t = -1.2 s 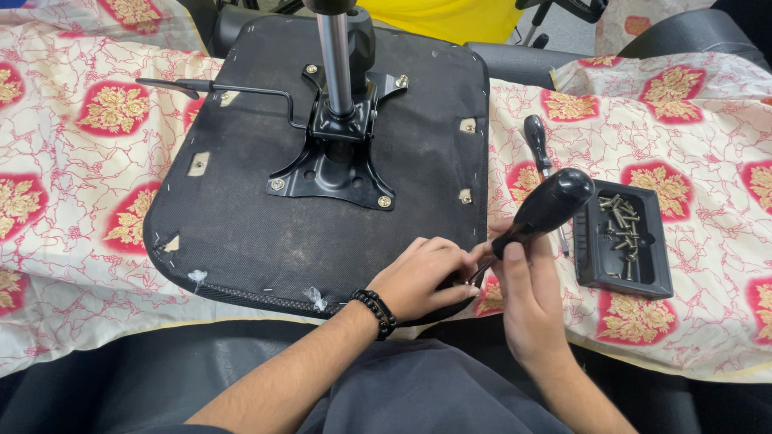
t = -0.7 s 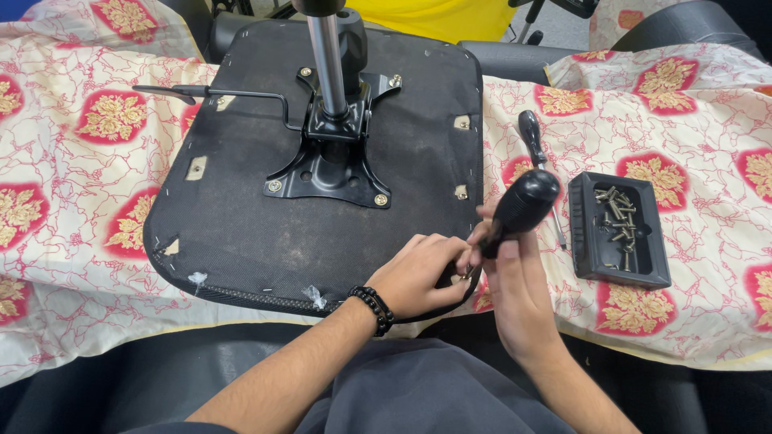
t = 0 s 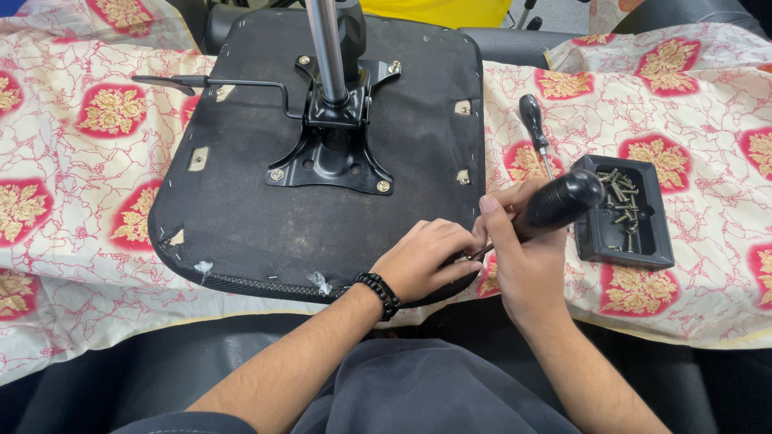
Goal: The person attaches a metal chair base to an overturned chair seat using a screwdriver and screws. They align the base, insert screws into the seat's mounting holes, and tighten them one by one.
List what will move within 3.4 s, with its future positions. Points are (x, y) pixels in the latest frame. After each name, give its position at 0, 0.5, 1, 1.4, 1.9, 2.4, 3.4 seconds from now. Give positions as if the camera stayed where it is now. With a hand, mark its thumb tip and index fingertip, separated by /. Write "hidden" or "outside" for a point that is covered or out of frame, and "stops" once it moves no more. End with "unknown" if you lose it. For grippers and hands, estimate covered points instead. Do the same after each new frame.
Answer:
large black-handled screwdriver: (539, 215) (549, 205) (536, 210) (533, 207) (540, 219) (539, 214) (520, 206)
left hand: (476, 271)/(474, 255) (492, 261)/(489, 246) (486, 256)/(483, 245) (484, 263)/(482, 248) stops
right hand: (487, 199)/(507, 202) (511, 190)/(532, 169) (507, 217)/(518, 172) (503, 216)/(514, 192) (508, 226)/(527, 201) (535, 225)/(539, 190) (510, 223)/(529, 187)

